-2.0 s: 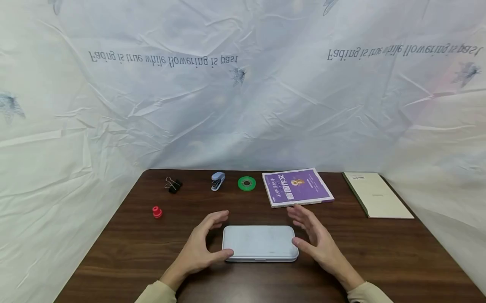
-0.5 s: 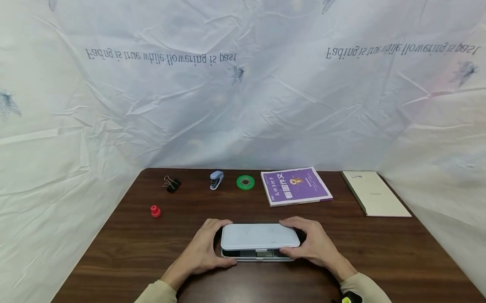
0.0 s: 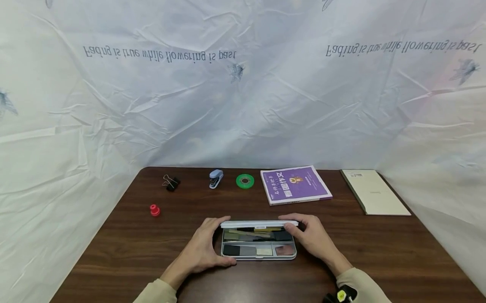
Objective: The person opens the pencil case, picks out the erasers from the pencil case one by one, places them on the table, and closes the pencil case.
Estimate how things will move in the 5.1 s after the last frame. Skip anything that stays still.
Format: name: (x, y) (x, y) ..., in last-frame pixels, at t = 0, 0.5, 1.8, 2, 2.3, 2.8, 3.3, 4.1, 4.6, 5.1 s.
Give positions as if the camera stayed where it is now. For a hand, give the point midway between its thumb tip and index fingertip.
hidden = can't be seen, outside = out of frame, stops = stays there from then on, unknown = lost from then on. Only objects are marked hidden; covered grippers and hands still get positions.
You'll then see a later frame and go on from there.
right hand: (284, 224) (291, 217) (291, 216) (291, 216) (294, 213) (292, 223) (289, 233) (288, 237) stops

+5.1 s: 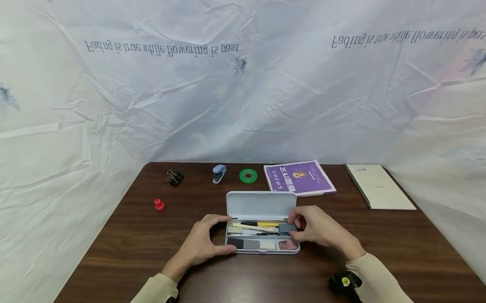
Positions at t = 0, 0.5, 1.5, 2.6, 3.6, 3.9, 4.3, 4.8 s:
blue-gray eraser: (287, 228) (290, 226) (352, 209) (354, 219) stops
right hand: (293, 233) (296, 230) (357, 213) (360, 222) (356, 205) (340, 203) (314, 202) (286, 201)

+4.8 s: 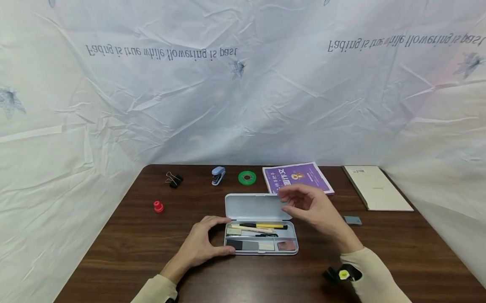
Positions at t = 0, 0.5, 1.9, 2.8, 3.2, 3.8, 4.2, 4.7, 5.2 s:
right hand: (285, 202) (261, 202) (235, 230) (237, 230) (235, 229) (236, 229) (234, 230) (230, 232) (236, 229)

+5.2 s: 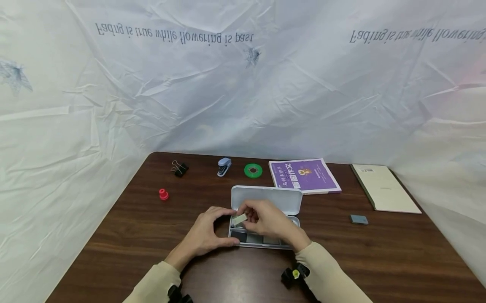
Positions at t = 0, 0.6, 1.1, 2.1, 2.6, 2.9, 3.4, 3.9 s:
pale yellow eraser: (239, 219) (263, 207) (319, 202) (365, 226) (367, 232) stops
right hand: (242, 223) (267, 210) (323, 206) (370, 230) (371, 234) (371, 234) (373, 224) (355, 216)

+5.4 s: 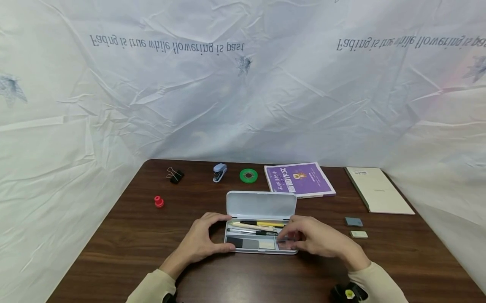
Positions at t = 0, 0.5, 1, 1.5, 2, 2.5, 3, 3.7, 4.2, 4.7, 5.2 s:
pink eraser: (286, 245) (287, 245) (289, 244) (287, 244) (299, 218) (328, 201) (331, 209) (330, 218) stops
right hand: (284, 247) (283, 247) (288, 247) (289, 249) (303, 221) (332, 202) (335, 208) (332, 219) (332, 222) (331, 219) (332, 205)

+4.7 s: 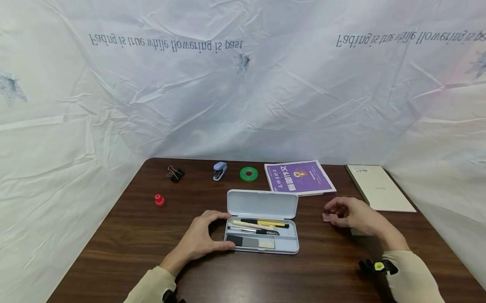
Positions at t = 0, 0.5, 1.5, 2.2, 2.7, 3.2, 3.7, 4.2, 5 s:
white eraser: (267, 243) (267, 243) (267, 243) (267, 243) (267, 243) (264, 243) (264, 243) (266, 241) (271, 231)
right hand: (331, 218) (332, 203) (296, 213) (270, 237) (268, 246) (266, 247) (265, 246) (266, 246) (271, 235)

